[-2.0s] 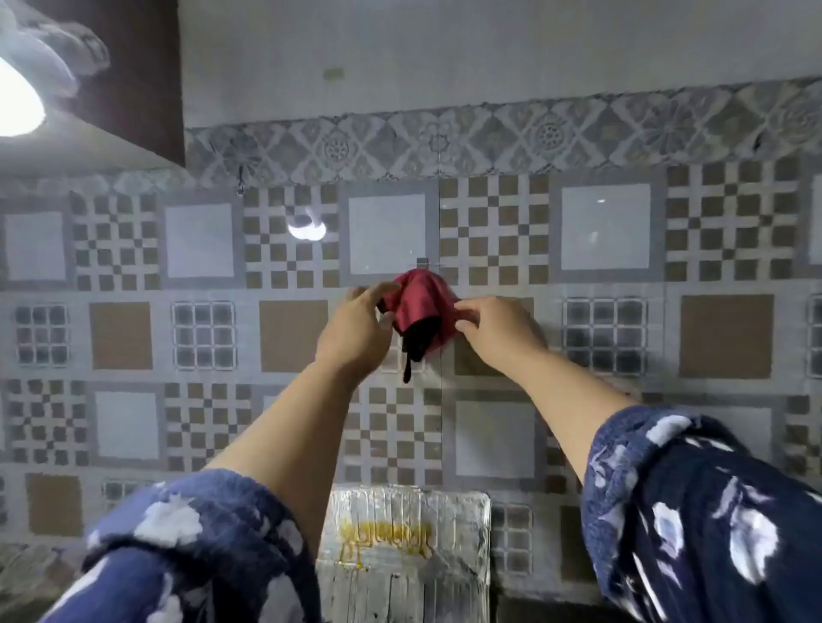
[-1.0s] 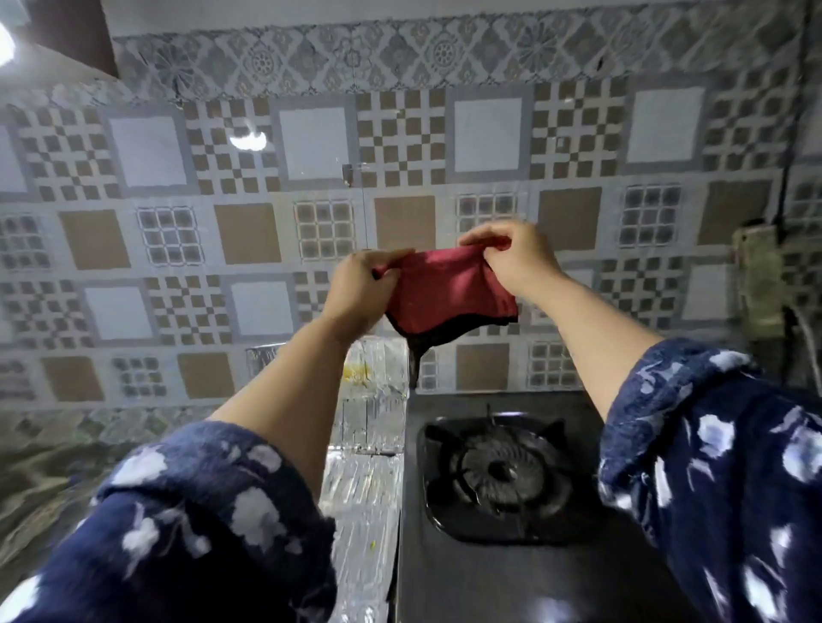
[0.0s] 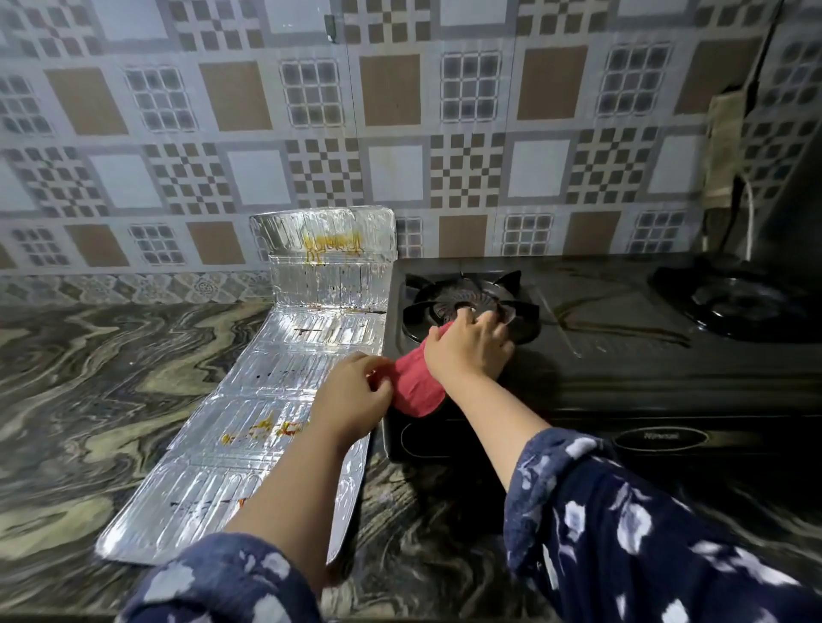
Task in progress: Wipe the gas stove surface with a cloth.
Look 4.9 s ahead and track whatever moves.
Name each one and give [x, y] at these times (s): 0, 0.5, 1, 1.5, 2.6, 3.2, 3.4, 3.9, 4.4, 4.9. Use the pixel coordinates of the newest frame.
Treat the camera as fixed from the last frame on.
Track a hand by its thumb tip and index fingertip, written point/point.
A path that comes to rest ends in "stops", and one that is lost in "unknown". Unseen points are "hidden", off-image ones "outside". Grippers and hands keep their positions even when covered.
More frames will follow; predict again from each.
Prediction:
red cloth with black trim: [419, 379] [404, 380] [440, 380] [444, 378] [694, 369] [803, 386] outside outside [686, 368] [646, 342]
left hand: [389, 378]/[398, 366] [373, 379]/[384, 349] [394, 377]/[402, 359] [388, 364]/[403, 353] [600, 353]/[612, 344] [728, 364]/[731, 350] [735, 358]/[737, 348] [747, 345]/[754, 328] [649, 345]/[651, 330] [602, 319]/[608, 302]
right hand: [440, 326]/[458, 317] [393, 344]/[420, 329] [427, 365]/[424, 343] [426, 368]/[419, 345] [681, 348]/[674, 326] [792, 367]/[778, 343] outside outside [669, 352]/[660, 326] [631, 335]/[621, 314]

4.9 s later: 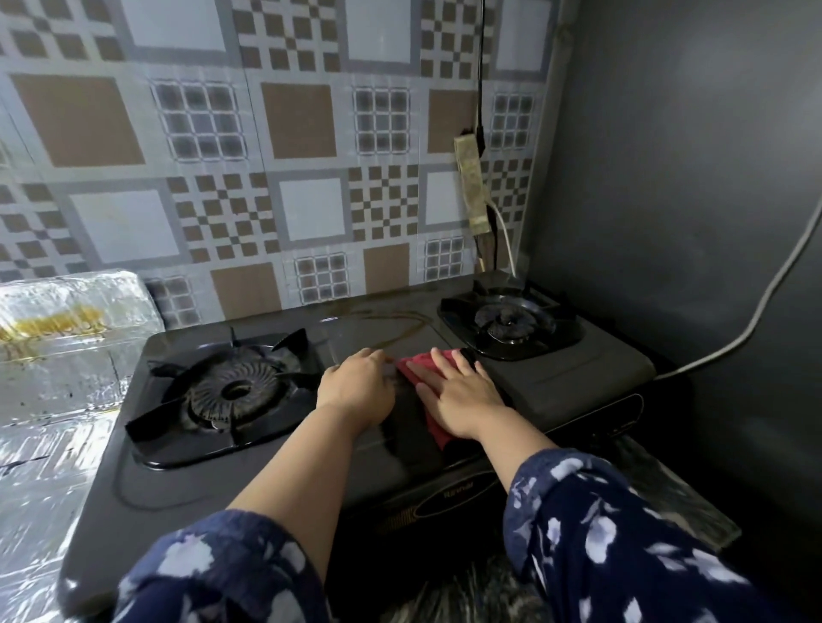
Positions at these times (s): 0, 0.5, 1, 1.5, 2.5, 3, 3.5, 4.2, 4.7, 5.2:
red cloth with black trim: [434, 385] [404, 339] [386, 302] [397, 299] [472, 278] [455, 279] [382, 294] [359, 376] [347, 355] [302, 314]
left hand: [383, 376]/[390, 352] [360, 337]/[368, 318] [358, 306]/[364, 290] [370, 299]/[376, 281] [419, 291]/[424, 268] [403, 290]/[406, 270] [364, 312]/[353, 295] [327, 356]/[331, 346] [295, 354]/[299, 332] [262, 324]/[266, 312]
right hand: [418, 383]/[409, 359] [389, 338]/[381, 322] [370, 299]/[364, 288] [393, 317]/[378, 284] [465, 284]/[459, 269] [446, 282]/[444, 270] [369, 309]/[367, 294] [344, 390]/[336, 358] [328, 360]/[327, 337] [290, 312]/[280, 301]

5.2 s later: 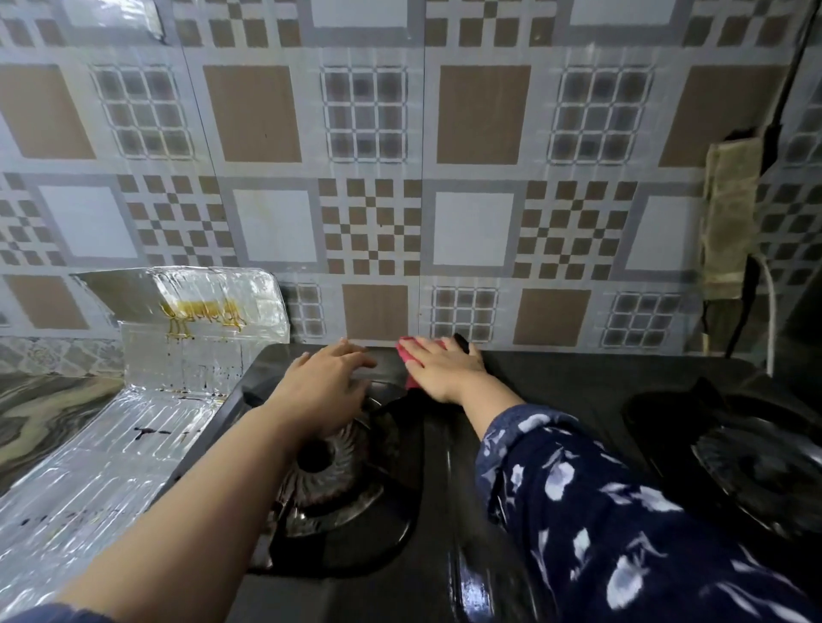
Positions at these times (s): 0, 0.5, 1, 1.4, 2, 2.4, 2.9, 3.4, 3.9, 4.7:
red cloth with black trim: [424, 361] [395, 361] [360, 361] [298, 360] [284, 369] [289, 364] [408, 369] [458, 496] outside outside
left hand: [369, 374]/[379, 356] [316, 369]/[327, 346] [271, 368]/[273, 344] [263, 376]/[237, 350] [261, 376]/[227, 345] [286, 383]/[265, 354] [313, 420]/[309, 377] [347, 554]/[355, 484] outside/[288, 608] outside
right hand: [410, 356]/[403, 337] [384, 362]/[369, 347] [349, 364]/[339, 335] [272, 369]/[251, 349] [258, 372]/[240, 351] [291, 376]/[267, 375] [412, 376]/[389, 364] [428, 518]/[434, 464] outside/[382, 567] outside

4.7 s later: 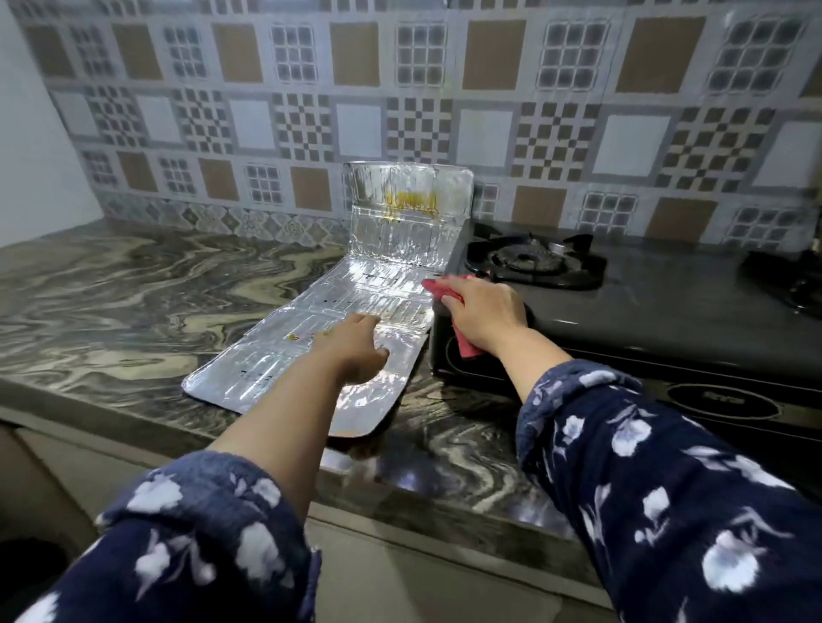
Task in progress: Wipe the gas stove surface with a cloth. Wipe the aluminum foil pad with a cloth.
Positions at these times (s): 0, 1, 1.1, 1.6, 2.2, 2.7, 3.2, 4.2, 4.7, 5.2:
red cloth with black trim: [459, 311] [249, 366] [260, 356] [312, 311] [250, 359] [275, 345] [330, 345] [341, 370] [380, 326] [347, 361]
left hand: [388, 348]/[378, 313] [214, 389]/[200, 359] [214, 387]/[201, 358] [217, 384]/[203, 356] [215, 386]/[203, 361] [215, 389]/[202, 361] [217, 391]/[201, 360] [293, 353]/[282, 329] [297, 359]/[284, 337] [298, 361]/[283, 338]
right hand: [446, 292]/[437, 277] [228, 374]/[218, 364] [242, 361]/[234, 350] [294, 310]/[297, 300] [230, 370]/[215, 356] [254, 351]/[250, 337] [307, 351]/[312, 336] [319, 388]/[320, 361] [353, 332]/[364, 317] [326, 374]/[330, 350]

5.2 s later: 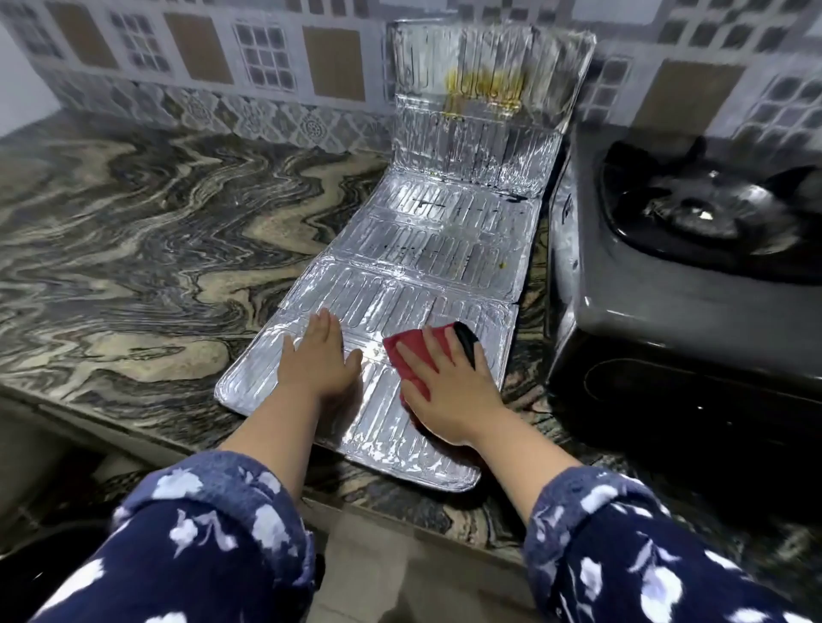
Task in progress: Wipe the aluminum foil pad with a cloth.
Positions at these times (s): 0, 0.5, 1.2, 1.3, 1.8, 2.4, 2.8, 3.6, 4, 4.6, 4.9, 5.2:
red cloth with black trim: [426, 356] [449, 276] [402, 244] [390, 253] [379, 224] [458, 267] [467, 269] [453, 289] [448, 296] [392, 363] [381, 383] [375, 363]
ribbed aluminum foil pad: [434, 251] [434, 251] [434, 251] [434, 251] [434, 251] [434, 251] [434, 251] [416, 261] [412, 265] [359, 317] [350, 329] [358, 329]
left hand: [357, 346]/[332, 309] [351, 277]/[342, 254] [352, 266]/[337, 242] [353, 266]/[337, 242] [352, 263]/[332, 235] [351, 266]/[332, 241] [351, 266]/[333, 242] [333, 267]/[322, 253] [333, 279]/[319, 267] [260, 337]/[252, 325] [262, 359]/[244, 330] [293, 338]/[274, 306]
right hand: [402, 379]/[401, 337] [422, 281]/[434, 256] [379, 245]/[381, 226] [374, 257]/[369, 239] [363, 220]/[359, 206] [434, 266]/[443, 245] [441, 269]/[451, 246] [444, 283]/[453, 264] [435, 290]/[448, 269] [366, 366]/[389, 332] [354, 386]/[381, 348] [340, 364]/[374, 328]

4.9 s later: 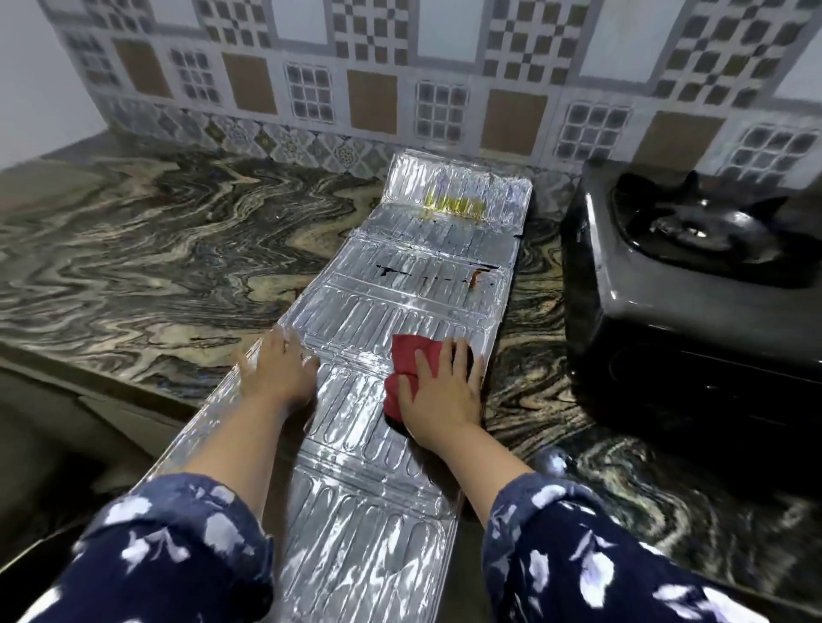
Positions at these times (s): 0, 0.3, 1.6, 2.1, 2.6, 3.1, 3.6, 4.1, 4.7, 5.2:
red cloth with black trim: [424, 372] [416, 356] [422, 312] [421, 254] [365, 260] [377, 290] [395, 246] [393, 263] [418, 226] [396, 244]
left hand: [311, 351]/[293, 326] [339, 333]/[320, 306] [369, 295]/[337, 269] [368, 293]/[336, 267] [349, 289]/[327, 263] [342, 286]/[326, 262] [345, 287]/[328, 262] [355, 256]/[345, 231] [370, 239]/[356, 223] [367, 240]/[358, 223]
right hand: [401, 373]/[421, 342] [387, 354]/[413, 326] [404, 321]/[397, 289] [404, 252]/[406, 235] [352, 254]/[343, 242] [365, 287]/[354, 266] [380, 237]/[381, 223] [382, 259]/[368, 244] [407, 217]/[410, 201] [379, 235]/[367, 223]

